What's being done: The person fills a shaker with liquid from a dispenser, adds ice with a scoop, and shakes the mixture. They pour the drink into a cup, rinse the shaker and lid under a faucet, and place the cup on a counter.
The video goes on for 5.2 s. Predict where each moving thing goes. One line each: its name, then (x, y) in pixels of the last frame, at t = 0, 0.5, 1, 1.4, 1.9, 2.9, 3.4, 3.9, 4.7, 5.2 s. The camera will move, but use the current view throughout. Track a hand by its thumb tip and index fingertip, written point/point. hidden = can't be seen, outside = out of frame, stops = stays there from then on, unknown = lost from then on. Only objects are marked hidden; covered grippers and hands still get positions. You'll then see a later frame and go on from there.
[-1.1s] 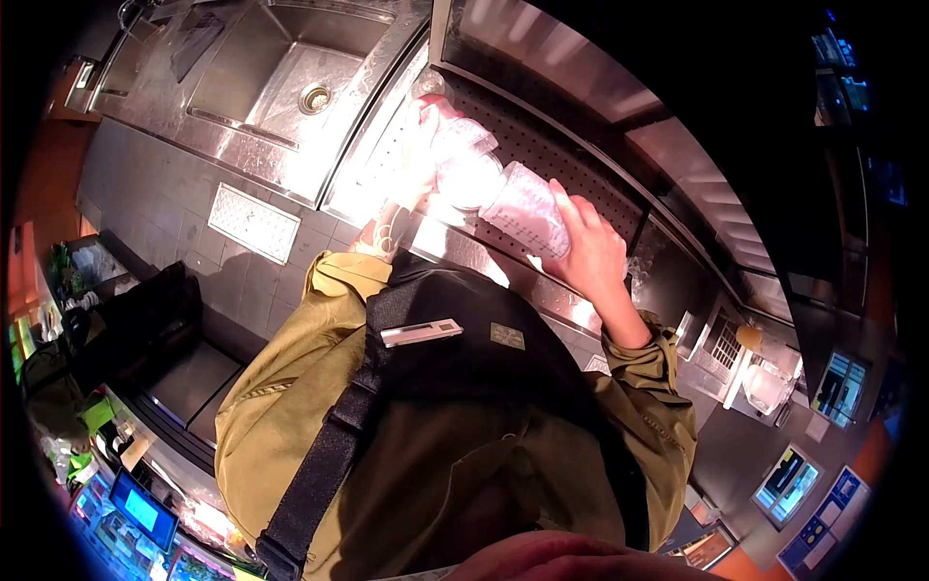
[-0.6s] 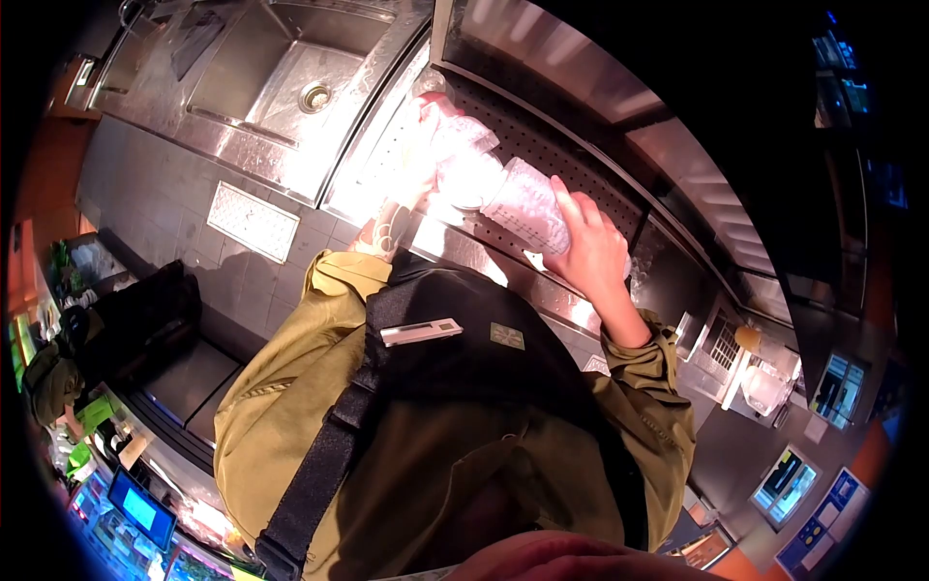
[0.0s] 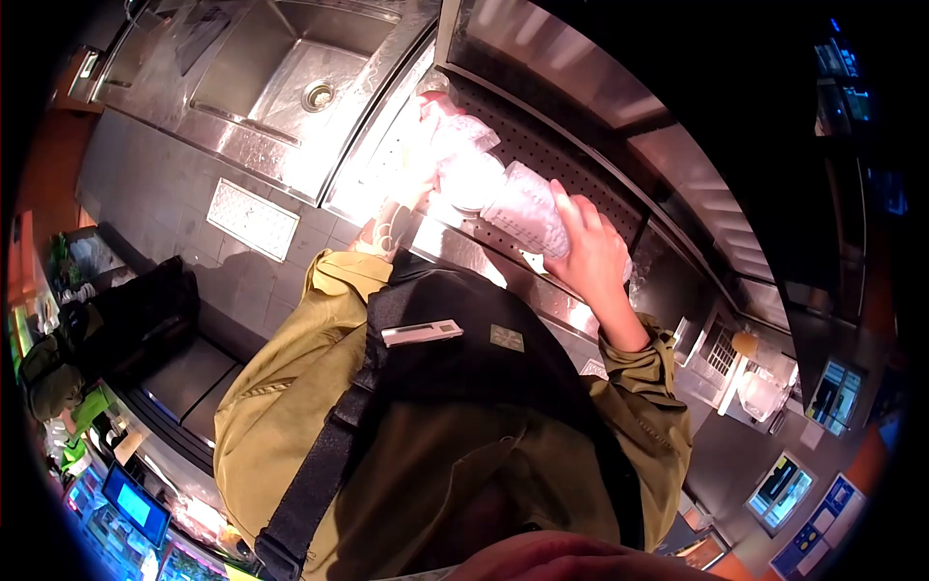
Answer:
translucent plastic shaker: (531, 212) (542, 207) (555, 200) (475, 190) (296, 100) (326, 112) (326, 112) (326, 112) hidden hidden
plastic drink cup: (470, 183) (470, 183) (470, 183) (309, 175) (201, 183) (469, 190) (464, 185) (437, 159) (321, 102) (279, 107)
translucent domed shaker lid: hidden hidden hidden hidden (157, 199) (624, 279) (605, 235) (469, 127) (257, 16) (169, 98)
right hand: (560, 253)/(556, 186) (571, 252)/(552, 176) (583, 248)/(557, 164) (415, 225)/(439, 169) (301, 88)/(296, 99) (656, 286)/(628, 247) (639, 246)/(614, 220) (444, 170)/(490, 99) (249, 46)/outside (176, 122)/(165, 76)

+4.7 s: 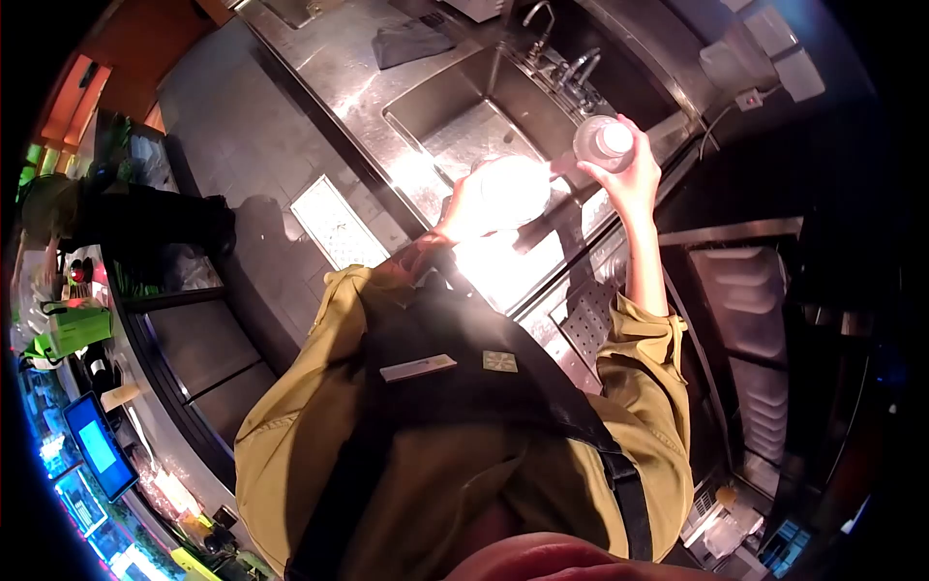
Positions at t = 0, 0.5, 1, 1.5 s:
plastic drink cup: (511, 192) (468, 169) (468, 173) (314, 251)
translucent domed shaker lid: (604, 144) (470, 139) (554, 128) hidden
left hand: (519, 221)/(510, 162) (485, 185)/(463, 129) (479, 194)/(451, 146) (323, 273)/(266, 252)
right hand: (579, 164)/(620, 118) (464, 174)/(477, 107) (543, 129)/(563, 116) (454, 163)/(451, 170)

